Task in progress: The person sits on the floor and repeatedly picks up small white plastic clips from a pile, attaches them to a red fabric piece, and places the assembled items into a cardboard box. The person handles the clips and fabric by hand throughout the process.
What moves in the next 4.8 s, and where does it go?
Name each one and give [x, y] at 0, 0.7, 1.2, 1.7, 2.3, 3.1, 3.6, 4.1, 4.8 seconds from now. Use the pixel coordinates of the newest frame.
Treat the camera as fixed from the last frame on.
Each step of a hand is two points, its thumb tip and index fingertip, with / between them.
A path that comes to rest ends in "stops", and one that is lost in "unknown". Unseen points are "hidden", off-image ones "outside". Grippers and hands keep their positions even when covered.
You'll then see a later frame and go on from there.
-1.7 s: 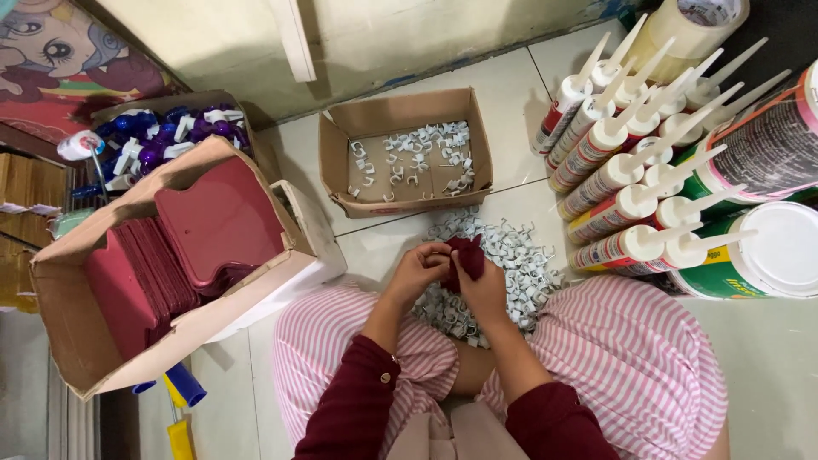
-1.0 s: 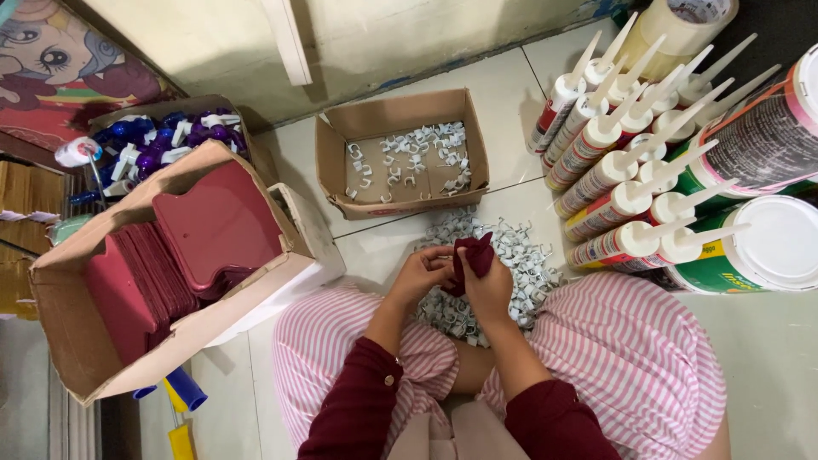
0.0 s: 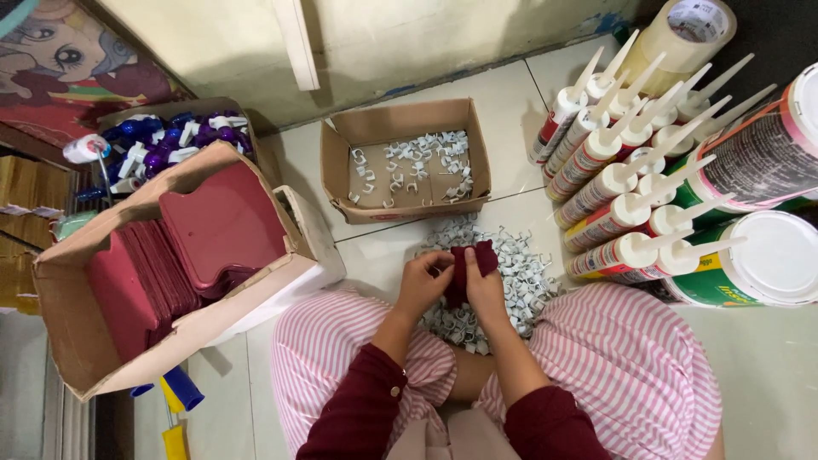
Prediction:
dark red cloth: [468, 266] [465, 262] [489, 254] [461, 256] [516, 247] [486, 265] [452, 261] [454, 261] [461, 263]
left hand: [455, 269]/[456, 261] [447, 270]/[450, 264] [451, 267]/[451, 270] [452, 259]/[455, 274] [443, 197]/[418, 179] [420, 280]/[415, 282] [428, 279]/[424, 271] [437, 277]/[441, 272] [441, 276]/[447, 278]
right hand: [463, 249]/[468, 257] [455, 255]/[463, 257] [478, 248]/[485, 249] [448, 262]/[455, 258] [521, 223]/[521, 233] [469, 248]/[491, 253] [439, 281]/[452, 257] [442, 276]/[458, 254] [460, 273]/[460, 275]

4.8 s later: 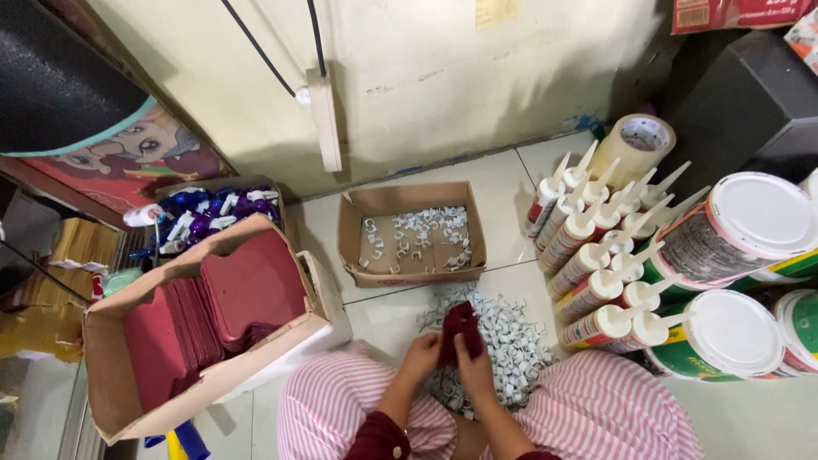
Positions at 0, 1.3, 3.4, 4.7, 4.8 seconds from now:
dark red cloth: [460, 328] [463, 352] [472, 348] [456, 350] [451, 355]
small white plastic clip: [441, 333] [451, 356] hidden hidden hidden
left hand: [441, 341]/[447, 343] [451, 363]/[455, 359] [424, 314]/[435, 304] [439, 348]/[441, 329] [447, 353]/[451, 338]
right hand: [459, 339]/[459, 340] [461, 374]/[466, 356] [478, 332]/[481, 342] [441, 348]/[464, 332] [440, 360]/[456, 330]

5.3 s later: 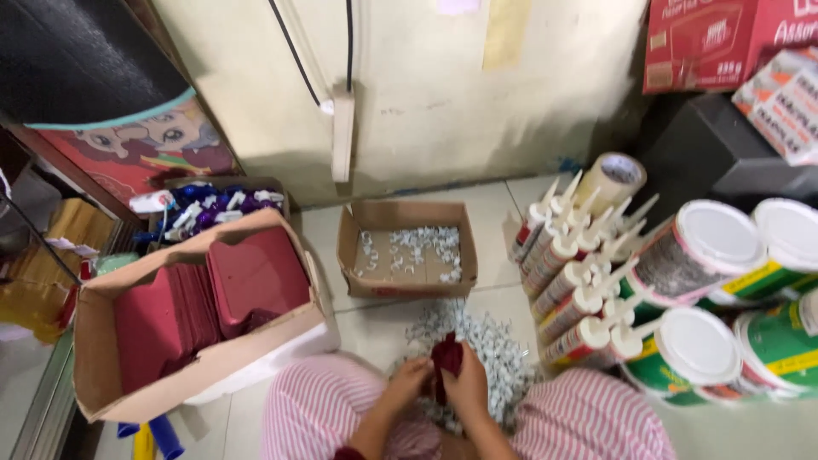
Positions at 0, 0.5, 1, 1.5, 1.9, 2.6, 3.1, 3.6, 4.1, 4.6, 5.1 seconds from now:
dark red cloth: [447, 358] [436, 346] [452, 344] [439, 339] [458, 332] [448, 333] [429, 341] [442, 336] [431, 336] [444, 336] [434, 333]
small white plastic clip: hidden hidden hidden hidden hidden hidden [412, 332] [427, 338] [422, 342] [423, 337] [424, 331]
left hand: [431, 364]/[434, 376] [425, 364]/[435, 370] [424, 357]/[428, 370] [420, 347]/[425, 363] [418, 281]/[402, 273] [416, 350]/[411, 350] [413, 334]/[417, 333] [424, 340]/[427, 338] [424, 341]/[424, 351] [432, 340]/[441, 356] [421, 331]/[433, 344]
right hand: [442, 367]/[450, 349] [426, 347]/[431, 350] [463, 324]/[455, 336] [433, 325]/[439, 345] [459, 308]/[473, 314] [444, 320]/[446, 328] [416, 336]/[420, 341] [436, 334]/[440, 330] [422, 338]/[427, 337] [440, 337]/[446, 340] [423, 329]/[433, 332]

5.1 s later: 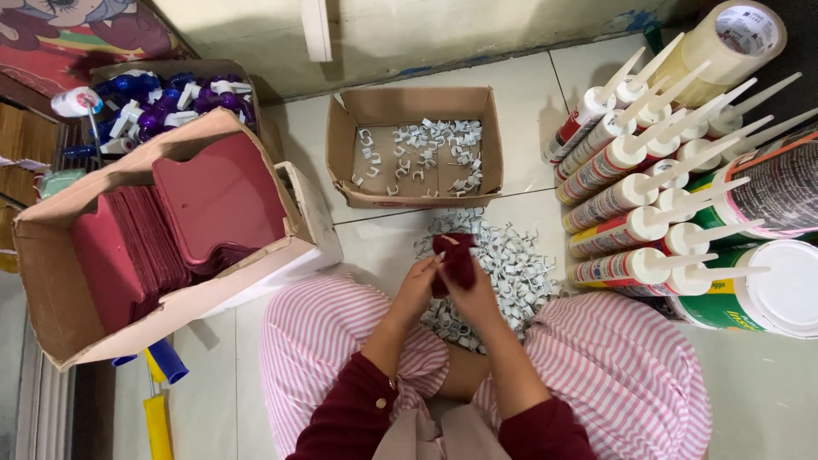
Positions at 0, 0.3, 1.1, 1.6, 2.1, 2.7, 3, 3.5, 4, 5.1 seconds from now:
dark red cloth: [454, 261] [455, 270] [494, 259] [469, 273] [517, 258] [496, 256] [499, 260] [492, 259] [488, 260] [464, 265]
small white plastic clip: [441, 257] [442, 257] [446, 256] [454, 269] hidden hidden hidden hidden hidden hidden
left hand: [438, 257]/[453, 271] [439, 261]/[450, 279] [440, 259]/[434, 273] [451, 264]/[455, 288] [442, 184]/[420, 161] [434, 303]/[425, 290] [431, 272]/[434, 268] [422, 278]/[423, 275] [427, 280]/[425, 278] [454, 270]/[460, 248]
right hand: [440, 259]/[453, 257] [450, 271]/[448, 265] [510, 241]/[510, 242] [466, 269]/[469, 263] [546, 229]/[537, 235] [509, 233]/[517, 239] [507, 232]/[521, 239] [492, 239]/[503, 239] [486, 240]/[494, 240] [452, 270]/[461, 256]

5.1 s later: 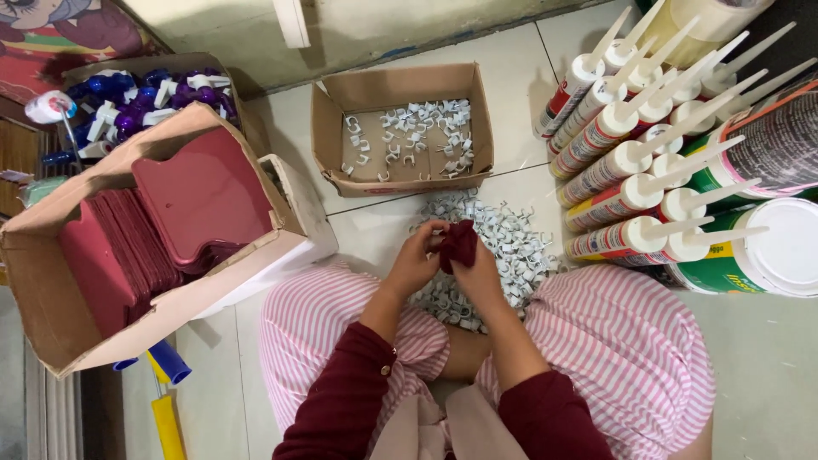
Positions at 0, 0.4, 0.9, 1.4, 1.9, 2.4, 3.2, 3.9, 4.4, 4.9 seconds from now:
dark red cloth: [458, 244] [473, 241] [467, 247] [462, 251] [473, 253] [468, 262] [460, 269] [519, 267] [505, 262] [504, 264]
small white plastic clip: hidden [451, 240] [451, 239] [453, 248] [456, 256] [452, 259] hidden hidden hidden hidden
left hand: [448, 250]/[453, 226] [456, 248]/[451, 230] [451, 247]/[443, 236] [445, 237]/[450, 256] [446, 250]/[450, 259] [452, 256]/[457, 266] [454, 272]/[459, 276] [474, 222]/[469, 239] [426, 251]/[408, 249] [429, 291]/[421, 284]
right hand: [446, 249]/[455, 235] [479, 230]/[475, 249] [456, 243]/[462, 249] [444, 254]/[456, 244] [465, 249]/[476, 247] [461, 261]/[468, 270] [450, 274]/[459, 267] [548, 234]/[538, 245] [522, 231]/[515, 250] [513, 235]/[508, 253]

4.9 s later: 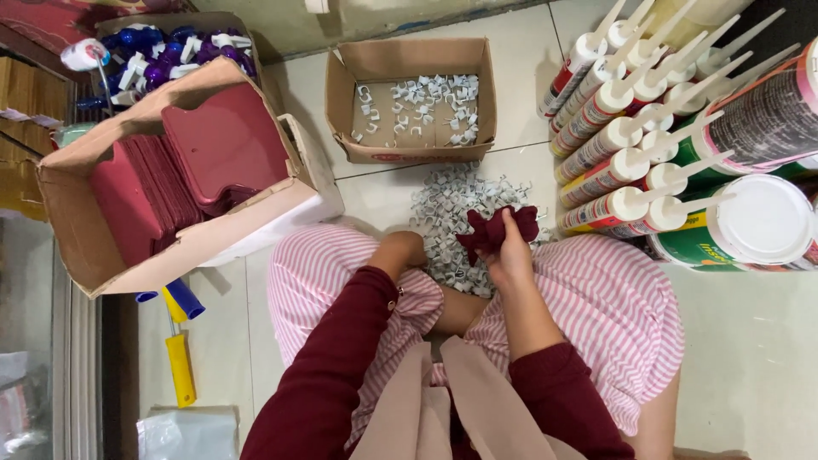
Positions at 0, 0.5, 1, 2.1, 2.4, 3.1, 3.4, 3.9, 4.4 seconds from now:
dark red cloth: [495, 230] [489, 227] [460, 231] [445, 238] [453, 230] [450, 225] [475, 225] [461, 223] [465, 218]
left hand: [423, 259]/[415, 253] [436, 232]/[437, 232] [447, 236]/[452, 234] [440, 224]/[443, 228] [437, 221]/[442, 234] [436, 224]/[438, 236] [432, 219]/[438, 232] stops
right hand: [505, 202]/[499, 221] [490, 203]/[494, 216] [455, 232]/[461, 221] [446, 237]/[450, 245] [447, 229]/[451, 233] [447, 226]/[452, 230] [467, 203]/[475, 214] [451, 224]/[456, 220] [451, 198]/[465, 203]

